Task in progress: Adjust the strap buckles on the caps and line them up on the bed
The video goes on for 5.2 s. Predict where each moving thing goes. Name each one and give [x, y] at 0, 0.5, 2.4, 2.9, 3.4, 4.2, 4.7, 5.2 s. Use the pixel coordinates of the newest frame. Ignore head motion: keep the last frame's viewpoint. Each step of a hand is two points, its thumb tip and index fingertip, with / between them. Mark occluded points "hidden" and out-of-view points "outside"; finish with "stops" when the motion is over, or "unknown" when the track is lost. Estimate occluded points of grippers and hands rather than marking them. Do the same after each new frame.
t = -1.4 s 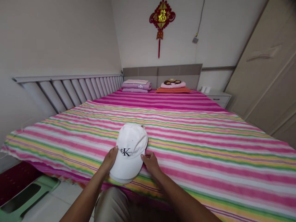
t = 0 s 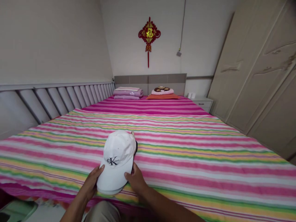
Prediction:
left hand: [106, 167]/[109, 163] [105, 168]/[107, 164] [148, 206]/[159, 195] [150, 208]/[154, 204] [164, 211]/outside [144, 150]/[146, 169] [136, 153]/[143, 173] unknown
right hand: [124, 174]/[126, 162] [128, 176]/[128, 162] outside/[202, 211] unknown

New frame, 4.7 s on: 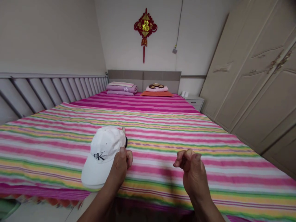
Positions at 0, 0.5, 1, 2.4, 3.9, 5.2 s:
white CK baseball cap: [105, 153] [105, 153] [105, 153] [104, 151] [159, 181] [163, 218]
right hand: [198, 153]/[185, 160] [184, 157]/[175, 165] [159, 195]/[156, 186] [149, 209]/[149, 208] [182, 170]/[170, 163] [188, 180]/[185, 182]

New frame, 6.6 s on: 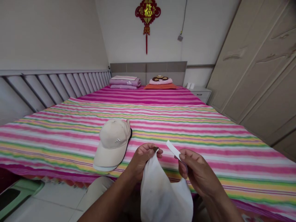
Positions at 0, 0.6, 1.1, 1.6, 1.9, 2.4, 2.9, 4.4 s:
white CK baseball cap: [164, 192] [164, 195] [165, 197] [165, 201] [164, 201] [163, 201] [164, 204] [162, 203]
left hand: [155, 150]/[156, 148] [159, 156]/[158, 150] [161, 161]/[160, 153] [162, 165]/[162, 157] [160, 164]/[159, 156] [158, 167]/[157, 158] [159, 171]/[158, 162] [157, 165]/[156, 167]
right hand: [178, 153]/[181, 163] [174, 157]/[180, 166] [169, 161]/[173, 170] [168, 159]/[169, 167] [170, 162]/[173, 170] [168, 160]/[169, 172] [164, 164]/[168, 169] [165, 159]/[167, 173]

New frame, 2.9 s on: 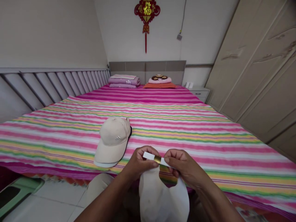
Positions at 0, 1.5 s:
left hand: [159, 165]/[157, 156] [157, 159]/[156, 162]

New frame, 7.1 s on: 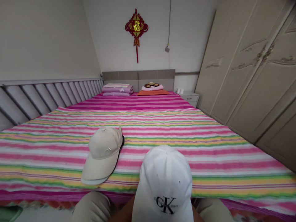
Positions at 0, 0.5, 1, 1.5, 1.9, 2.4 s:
white CK baseball cap: hidden [171, 188] [161, 180] [159, 180] [161, 182] [164, 183]

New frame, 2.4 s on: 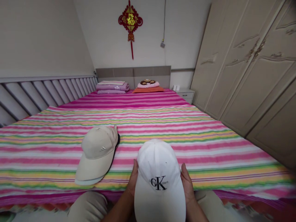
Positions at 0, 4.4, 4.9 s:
white CK baseball cap: [159, 179] [193, 141] [193, 141]
left hand: [139, 159]/[157, 158] [93, 183]/[93, 181] [88, 170]/[86, 169]

